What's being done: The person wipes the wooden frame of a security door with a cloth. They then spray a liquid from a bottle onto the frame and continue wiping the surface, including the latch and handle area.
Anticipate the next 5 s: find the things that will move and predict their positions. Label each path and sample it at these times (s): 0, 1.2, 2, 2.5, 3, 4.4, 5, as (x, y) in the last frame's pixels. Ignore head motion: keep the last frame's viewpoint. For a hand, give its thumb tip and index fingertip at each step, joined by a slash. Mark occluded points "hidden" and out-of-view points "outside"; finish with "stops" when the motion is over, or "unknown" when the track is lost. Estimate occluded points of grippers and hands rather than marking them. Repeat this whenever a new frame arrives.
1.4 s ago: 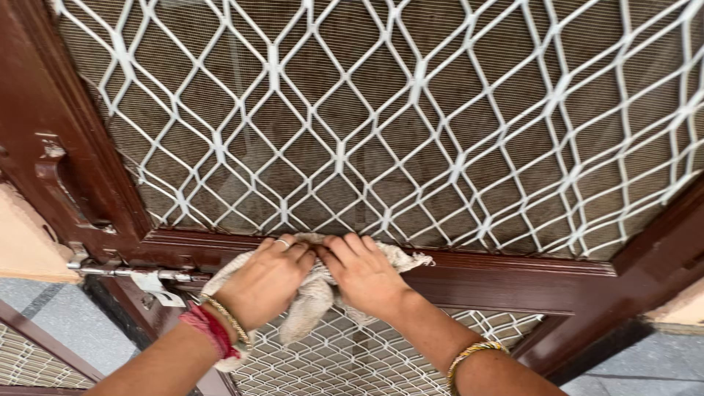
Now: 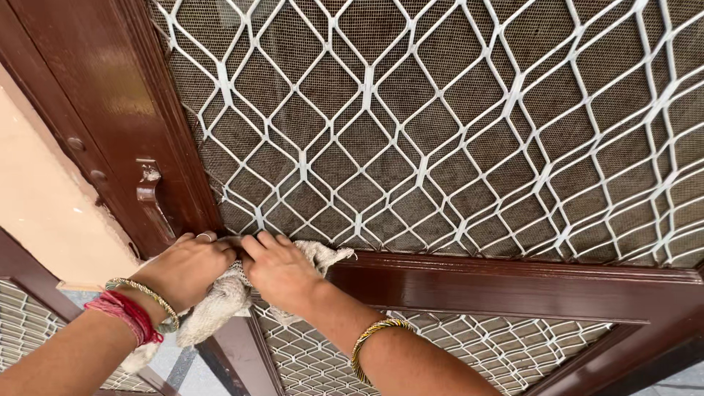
off-white cleaning cloth: (233, 288) (466, 302) (328, 310) (452, 322) (455, 323) (565, 314) (579, 313)
left hand: (205, 273)/(228, 260) (449, 293)/(454, 276) (300, 322)/(319, 294) (437, 326)/(444, 308) (429, 316)/(447, 291) (461, 293)/(473, 273) (473, 305)/(483, 269)
right hand: (265, 272)/(262, 268) (495, 303)/(471, 268) (354, 310)/(335, 289) (477, 317)/(455, 300) (442, 330)/(482, 294) (561, 327)/(558, 301) (566, 321)/(624, 289)

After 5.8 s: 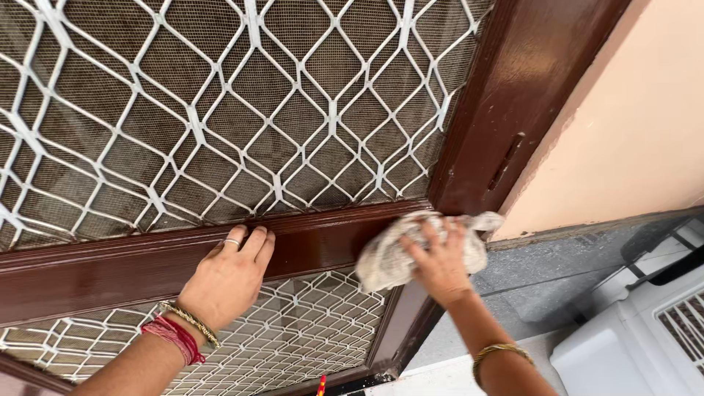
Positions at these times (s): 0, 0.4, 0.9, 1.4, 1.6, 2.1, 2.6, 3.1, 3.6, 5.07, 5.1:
off-white cleaning cloth: (416, 251) (405, 253) (318, 264) (196, 284) (134, 295) (29, 333) outside outside outside outside outside
left hand: (254, 276)/(270, 230) (255, 281)/(271, 230) (208, 306)/(237, 263) (68, 329)/(107, 295) (8, 338)/(49, 303) outside outside outside outside outside outside
right hand: (418, 263)/(403, 238) (410, 261)/(424, 224) (326, 274)/(344, 237) (205, 296)/(222, 255) (140, 303)/(149, 264) (53, 353)/(14, 296) outside outside outside outside outside

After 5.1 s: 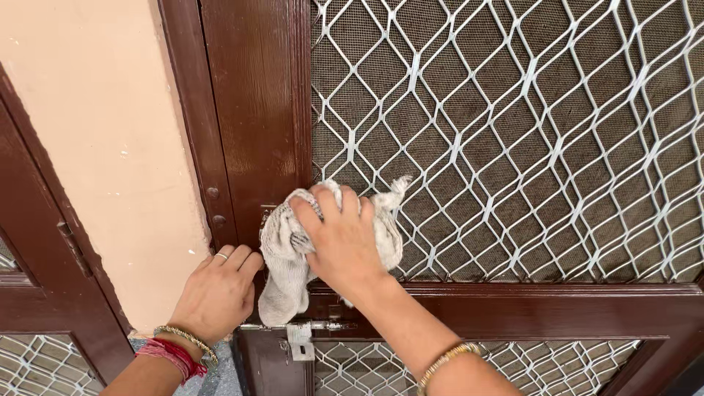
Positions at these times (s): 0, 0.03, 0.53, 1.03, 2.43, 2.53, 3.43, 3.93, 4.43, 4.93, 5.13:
off-white cleaning cloth: (321, 244) (321, 244) (332, 309) (362, 326) (347, 371) (355, 370) (313, 375) (344, 374) (327, 374) (356, 371) (396, 371)
metal hasp of the sliding door bolt: (300, 342) (300, 342) (300, 342) (300, 342) (297, 335) (298, 334) (299, 304) (300, 286) (297, 293) stops
left hand: (247, 286)/(255, 269) (247, 284)/(255, 267) (257, 297)/(261, 292) (280, 308)/(286, 299) (302, 368)/(305, 358) (309, 373)/(306, 360) (305, 292)/(310, 278) (291, 320)/(302, 301) (298, 352)/(303, 337) (304, 361)/(311, 342) (312, 364)/(322, 338)
right hand: (314, 257)/(296, 210) (312, 252)/(294, 205) (325, 330)/(300, 297) (361, 346)/(339, 299) (345, 383)/(329, 343) (355, 377)/(337, 346) outside/(298, 342) (347, 372)/(331, 341) (319, 376)/(315, 356) (353, 384)/(346, 348) (393, 380)/(383, 346)

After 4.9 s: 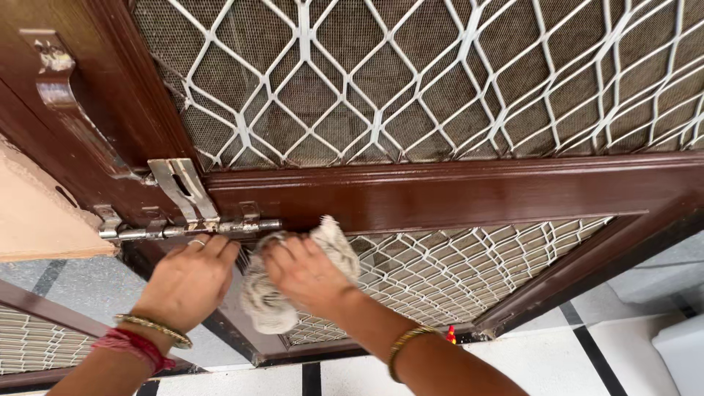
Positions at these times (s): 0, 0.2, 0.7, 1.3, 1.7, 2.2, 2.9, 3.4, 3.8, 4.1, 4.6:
off-white cleaning cloth: (292, 275) (340, 271) (352, 273) (363, 272) (450, 263) (488, 227) (339, 237) (449, 224) (530, 225) (596, 220) (555, 221)
left hand: (223, 272)/(233, 250) (235, 273)/(248, 243) (242, 273)/(252, 247) (292, 269)/(307, 245) (319, 278)/(330, 256) (331, 282)/(337, 266) (271, 291)/(263, 293) (372, 266)/(374, 253) (408, 252)/(419, 226) (408, 254)/(420, 225) (432, 253)/(443, 223)
right hand: (289, 289)/(278, 252) (337, 279)/(324, 247) (348, 297)/(339, 243) (367, 282)/(347, 243) (457, 280)/(434, 234) (486, 230)/(463, 204) (326, 240)/(298, 219) (435, 226)/(421, 207) (532, 228)/(514, 204) (594, 227)/(583, 197) (549, 222)/(553, 187)

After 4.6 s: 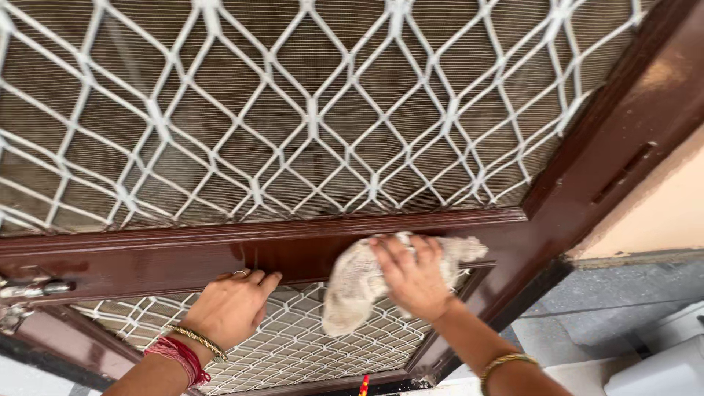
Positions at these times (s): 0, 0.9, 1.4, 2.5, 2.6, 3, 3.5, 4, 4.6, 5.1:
off-white cleaning cloth: (385, 275) (352, 308) (363, 310) (340, 309) (366, 308) (457, 298) (465, 302) (436, 300) (514, 296) (485, 265)
left hand: (254, 309)/(275, 277) (260, 321)/(273, 300) (226, 333)/(238, 314) (274, 330)/(290, 286) (300, 325)/(315, 284) (371, 313)/(380, 271) (380, 317)/(389, 276) (366, 319)/(376, 283) (398, 313)/(406, 282) (362, 314)/(374, 282)
right hand: (391, 274)/(373, 242) (342, 308)/(325, 286) (360, 326)/(335, 279) (326, 306)/(307, 286) (353, 306)/(335, 284) (449, 297)/(426, 274) (462, 315)/(446, 267) (428, 298)/(407, 278) (512, 310)/(494, 259) (482, 261)/(477, 237)

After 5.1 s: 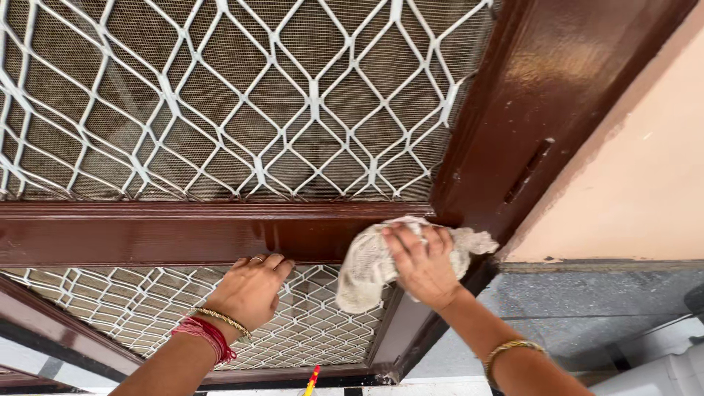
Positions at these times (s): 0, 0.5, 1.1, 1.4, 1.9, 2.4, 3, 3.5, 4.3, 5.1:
off-white cleaning cloth: (398, 260) (243, 260) (347, 259) (445, 256) (467, 193) (444, 243) (472, 208) (455, 282) (371, 259) (173, 266)
left hand: (266, 298)/(287, 268) (168, 313)/(184, 289) (260, 299)/(284, 276) (320, 293)/(337, 274) (368, 266)/(378, 250) (364, 271)/(376, 255) (392, 259)/(414, 230) (372, 272)/(380, 261) (295, 293)/(306, 274) (96, 311)/(106, 298)
right hand: (402, 256)/(388, 230) (228, 263)/(206, 236) (346, 262)/(323, 239) (447, 247)/(424, 229) (467, 201)/(460, 162) (450, 261)/(438, 227) (465, 225)/(486, 173) (453, 302)/(429, 261) (359, 270)/(369, 233) (166, 274)/(133, 247)

